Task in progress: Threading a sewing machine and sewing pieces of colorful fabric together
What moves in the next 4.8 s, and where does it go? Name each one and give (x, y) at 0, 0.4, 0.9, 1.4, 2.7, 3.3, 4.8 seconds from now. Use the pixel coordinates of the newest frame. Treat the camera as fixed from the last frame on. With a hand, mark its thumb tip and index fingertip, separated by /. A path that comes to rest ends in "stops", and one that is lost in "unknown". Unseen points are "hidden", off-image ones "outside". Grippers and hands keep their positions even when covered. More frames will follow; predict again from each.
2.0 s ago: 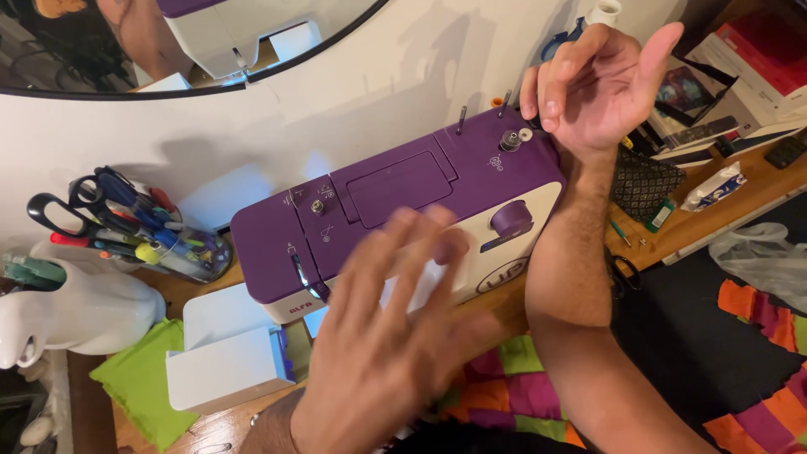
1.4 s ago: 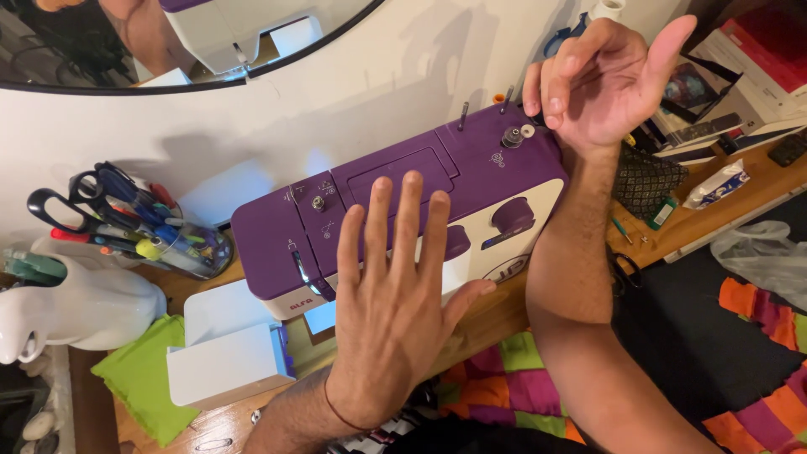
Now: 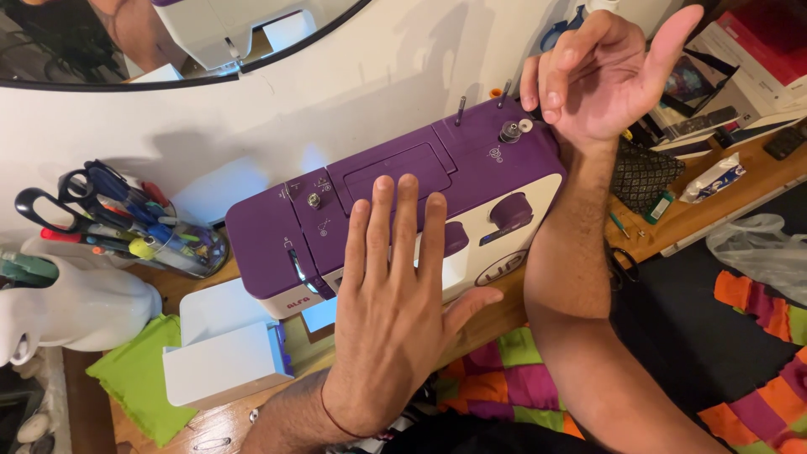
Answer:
left hand: (507, 287)/(436, 194) (514, 294)/(445, 199) (501, 294)/(443, 200) (493, 299)/(444, 201) stops
right hand: (698, 24)/(567, 68) (640, 29)/(547, 46) (513, 84)/(508, 75) (508, 84)/(507, 75) (513, 84)/(503, 56) (460, 95)/(463, 97) (460, 94)/(461, 78)

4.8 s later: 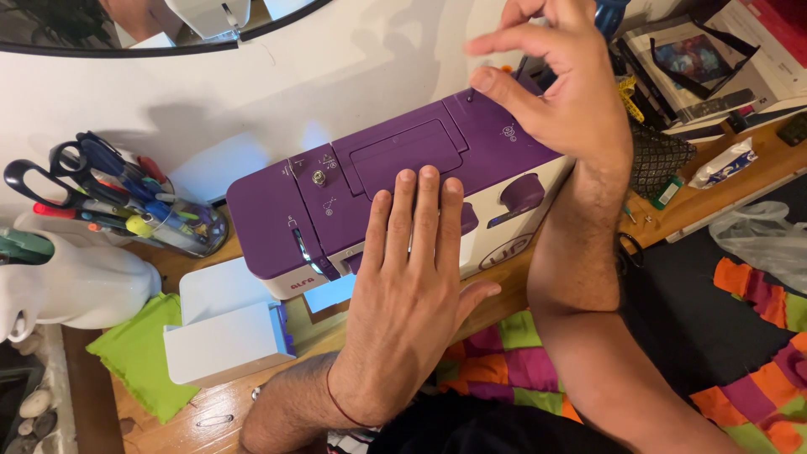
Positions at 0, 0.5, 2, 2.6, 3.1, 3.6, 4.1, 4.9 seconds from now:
right hand: (471, 67)/(473, 50) outside/(655, 4) (661, 4)/(588, 48) (659, 10)/(587, 48) (659, 10)/(587, 48) (658, 10)/(586, 49) (653, 14)/(583, 50) (649, 16)/(579, 53)

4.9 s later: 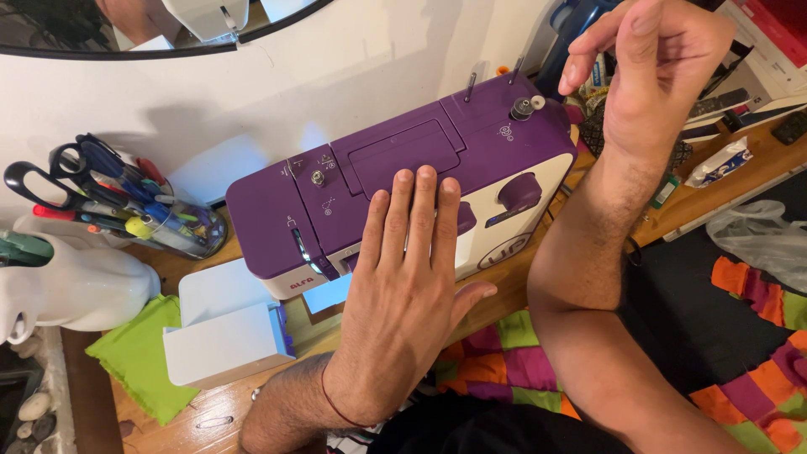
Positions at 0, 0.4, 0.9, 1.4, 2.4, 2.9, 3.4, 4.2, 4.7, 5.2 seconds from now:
black-handled scissors: (633, 252) (633, 252) (633, 252) (633, 252) (633, 252) (633, 252) (661, 260) (574, 405) (526, 315) (471, 321)
left hand: (491, 286)/(452, 181) (497, 282)/(461, 173) (517, 305)/(508, 299) (573, 422)/(515, 404) (473, 355)/(425, 351) (307, 200)/(297, 202) unknown
right hand: (641, 10)/(573, 49) (644, 25)/(583, 34) (700, 16)/(578, 44) (641, 1)/(583, 24) outside/(796, 177) (616, 251)/(620, 244) (654, 247)/(670, 234) (619, 208)/(600, 283) (577, 189)/(591, 255) (540, 202)/(565, 260)

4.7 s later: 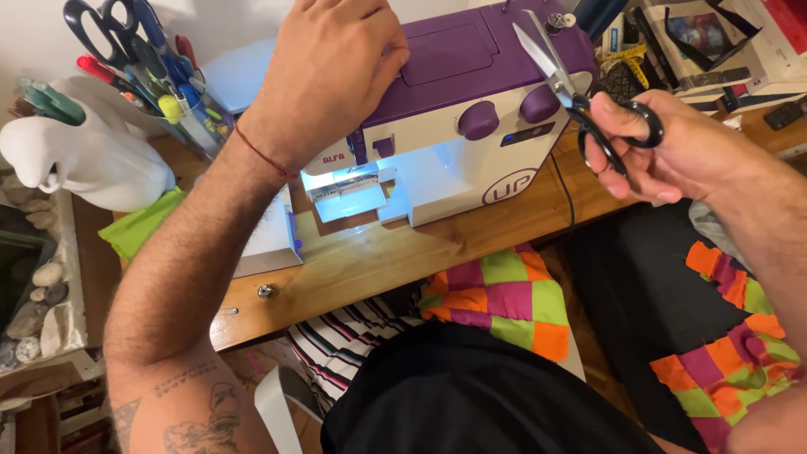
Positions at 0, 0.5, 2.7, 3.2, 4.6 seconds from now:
black-handled scissors: (576, 103) (542, 95) (589, 196) (584, 192) (545, 217)
left hand: (402, 47)/(388, 53) (404, 41)/(388, 51) (181, 12)/outside (176, 91)/(206, 55) (339, 190)/(336, 188)
right hand: (599, 101)/(600, 172) (565, 107)/(577, 172) (597, 216)/(604, 208) (593, 214)/(601, 201) (343, 182)/(341, 195)

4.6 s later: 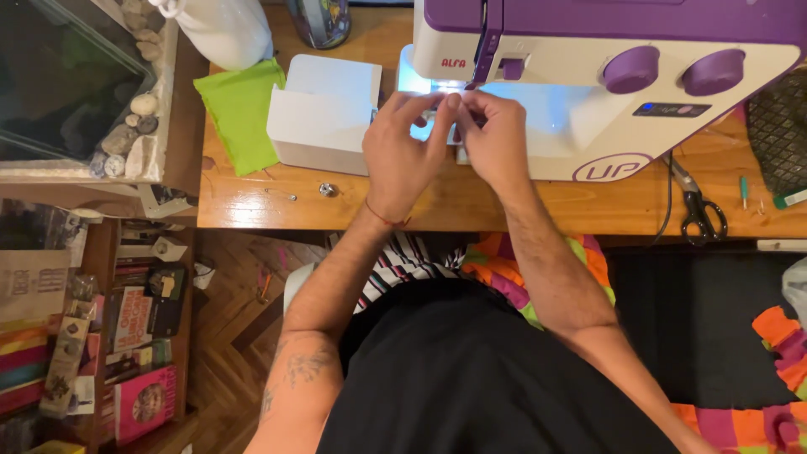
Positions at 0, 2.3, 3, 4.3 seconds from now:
thin sewing thread: (459, 100) hidden (441, 118) (462, 148)
left hand: (452, 102)/(447, 100) (466, 170)/(455, 172) (437, 125)/(436, 110) (447, 150)/(454, 143)

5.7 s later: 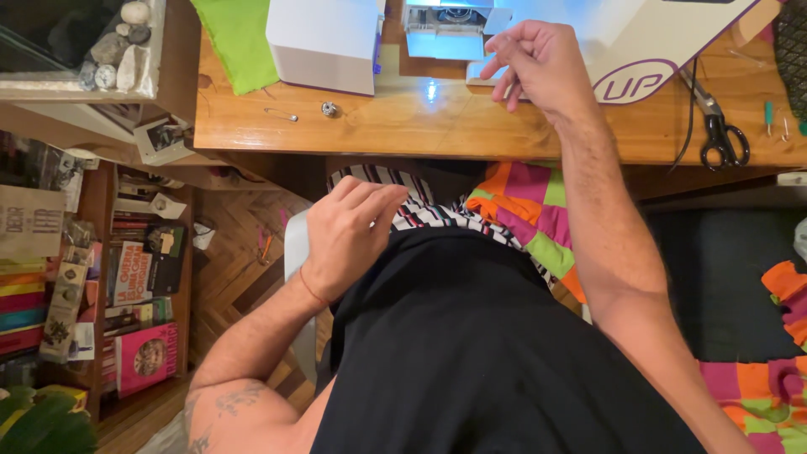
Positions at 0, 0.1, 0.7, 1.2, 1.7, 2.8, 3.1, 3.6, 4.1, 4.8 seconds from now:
thin sewing thread: (487, 48) (485, 51) (431, 82) (422, 25) (431, 24) (430, 26) outside (471, 14) stops
left hand: (400, 191)/(404, 194) (395, 190)/(398, 192) (407, 80)/(416, 87) (386, 16)/(386, 7) (408, 20)/outside (407, 6)/(415, 8) (404, 15)/(403, 8) (413, 33)/(401, 22) stops
right hand: (489, 43)/(485, 54) (484, 49)/(481, 59) (436, 86)/(419, 93) (450, 42)/(455, 31) (451, 47)/(456, 36) (436, 49)/(439, 38) outside/(471, 12) (493, 22)/(494, 45) (495, 22)/(499, 48) (496, 21)/(496, 53)

